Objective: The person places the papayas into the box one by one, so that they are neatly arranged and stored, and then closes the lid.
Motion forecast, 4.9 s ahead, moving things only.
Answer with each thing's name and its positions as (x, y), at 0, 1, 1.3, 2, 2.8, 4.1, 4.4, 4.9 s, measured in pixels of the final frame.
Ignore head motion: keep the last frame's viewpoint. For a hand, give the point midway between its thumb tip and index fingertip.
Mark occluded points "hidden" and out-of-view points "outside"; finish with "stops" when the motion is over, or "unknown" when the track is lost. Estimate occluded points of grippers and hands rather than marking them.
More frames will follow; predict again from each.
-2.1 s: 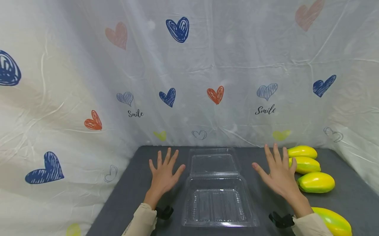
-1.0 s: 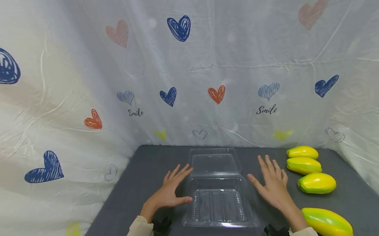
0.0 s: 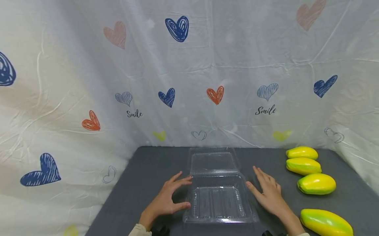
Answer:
right hand: (249, 175) (252, 178) (251, 178) (250, 177) (259, 177) (296, 191) (304, 196) (312, 205)

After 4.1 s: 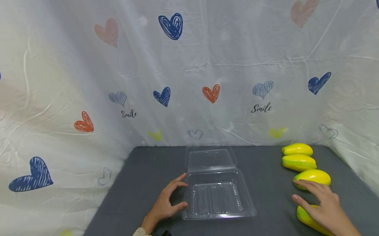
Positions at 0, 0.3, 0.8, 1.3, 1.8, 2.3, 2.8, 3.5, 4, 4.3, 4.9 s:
yellow-green papaya: (317, 220) (317, 220) (317, 220) (317, 220) (320, 220) (318, 219) (304, 202) (279, 189) (266, 186) (257, 183) (244, 181)
right hand: (292, 188) (300, 192) (308, 201) (308, 207) (309, 210) (305, 208) (293, 192) (269, 182) (257, 181) (248, 179) (236, 178)

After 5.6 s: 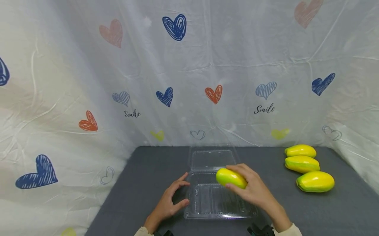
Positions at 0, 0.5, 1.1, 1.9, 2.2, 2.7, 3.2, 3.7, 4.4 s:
yellow-green papaya: (232, 179) (225, 178) (220, 179) (215, 177) (212, 177) (208, 179) (206, 180) stops
right hand: (225, 176) (218, 176) (213, 177) (209, 175) (206, 175) (202, 177) (201, 178) stops

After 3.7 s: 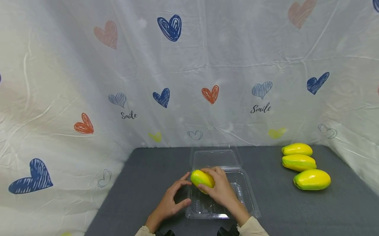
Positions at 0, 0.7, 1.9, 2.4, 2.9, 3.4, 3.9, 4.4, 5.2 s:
right hand: (198, 179) (198, 180) (205, 181) (215, 180) (222, 177) (226, 176) (231, 176) (239, 175) (262, 167)

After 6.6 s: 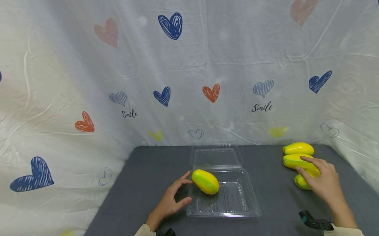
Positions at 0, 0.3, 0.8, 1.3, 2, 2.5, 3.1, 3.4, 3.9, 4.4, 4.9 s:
yellow-green papaya: (312, 178) (312, 178) (312, 178) (312, 178) (312, 180) (310, 180) (309, 180) (308, 179) (301, 178) (294, 175) (289, 175)
right hand: (299, 162) (311, 163) (316, 167) (315, 172) (310, 174) (308, 174) (307, 176) (306, 175) (300, 175) (293, 173) (288, 173)

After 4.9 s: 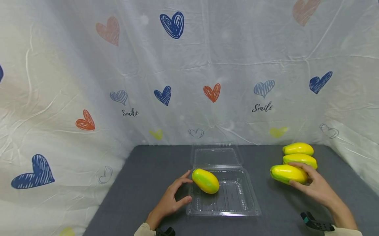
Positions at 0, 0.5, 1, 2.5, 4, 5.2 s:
yellow-green papaya: (289, 174) (282, 174) (281, 173) (269, 173) (245, 178) (223, 190)
right hand: (288, 173) (281, 173) (281, 171) (269, 171) (245, 178) (223, 189)

